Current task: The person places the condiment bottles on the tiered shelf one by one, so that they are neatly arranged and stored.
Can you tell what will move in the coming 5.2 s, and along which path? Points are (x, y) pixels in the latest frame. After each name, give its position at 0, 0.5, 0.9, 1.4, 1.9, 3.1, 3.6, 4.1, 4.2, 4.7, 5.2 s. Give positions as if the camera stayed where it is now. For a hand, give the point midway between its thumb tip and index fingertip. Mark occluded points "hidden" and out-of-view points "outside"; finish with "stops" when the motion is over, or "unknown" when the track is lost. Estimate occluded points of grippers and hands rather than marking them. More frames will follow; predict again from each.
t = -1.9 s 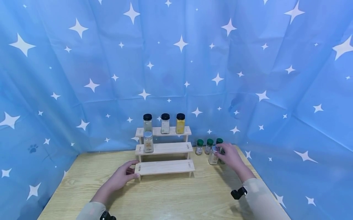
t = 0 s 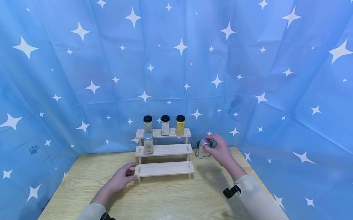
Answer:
silver-lidded jar of pale spice: (204, 149) (194, 146) (182, 144) (174, 143) (168, 144) (165, 143) stops
right hand: (208, 142) (197, 139) (185, 136) (177, 136) (170, 136) (168, 136) (179, 141) (215, 145) (220, 146) (231, 148) (230, 150)

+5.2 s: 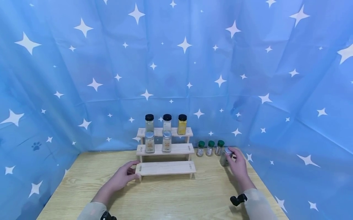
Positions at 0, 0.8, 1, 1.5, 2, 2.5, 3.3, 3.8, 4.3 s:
silver-lidded jar of green herbs: (225, 157) (222, 159) (219, 156) (211, 151) (202, 146) (193, 143) (184, 143) stops
right hand: (232, 151) (228, 151) (226, 148) (217, 143) (207, 138) (197, 135) (188, 135) stops

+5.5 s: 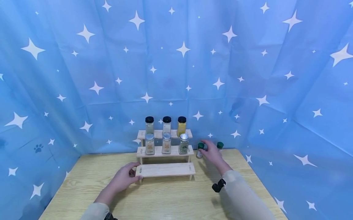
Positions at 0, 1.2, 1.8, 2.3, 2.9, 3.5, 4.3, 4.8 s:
small green-capped spice bottle: (200, 150) (204, 152) (196, 157) (181, 162) (166, 163) (155, 163) (149, 165) (149, 164)
right hand: (204, 145) (208, 147) (200, 152) (184, 156) (169, 158) (158, 158) (152, 159) (151, 160)

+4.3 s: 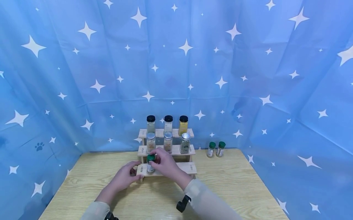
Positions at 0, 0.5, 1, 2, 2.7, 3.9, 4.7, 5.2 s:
small green-capped spice bottle: (211, 150) (211, 150) (211, 150) (211, 150) (211, 149) (210, 153) (205, 156) (194, 160)
right hand: (153, 159) (152, 160) (154, 160) (200, 155) (217, 144) (215, 148) (209, 151) (199, 155)

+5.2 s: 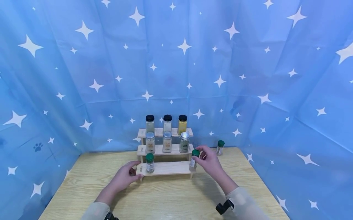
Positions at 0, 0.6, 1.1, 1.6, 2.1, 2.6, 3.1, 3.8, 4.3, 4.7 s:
small green-capped spice bottle: (194, 159) (179, 161) (169, 162) stops
right hand: (198, 154) (183, 156) (173, 157) (169, 157) (169, 157) (175, 159) (199, 158) (229, 145) (226, 141) (225, 142)

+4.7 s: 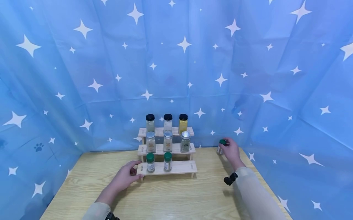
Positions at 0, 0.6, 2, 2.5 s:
small green-capped spice bottle: (221, 147) (218, 149) (194, 160) (186, 162)
right hand: (226, 142) (223, 144) (198, 154) (189, 156)

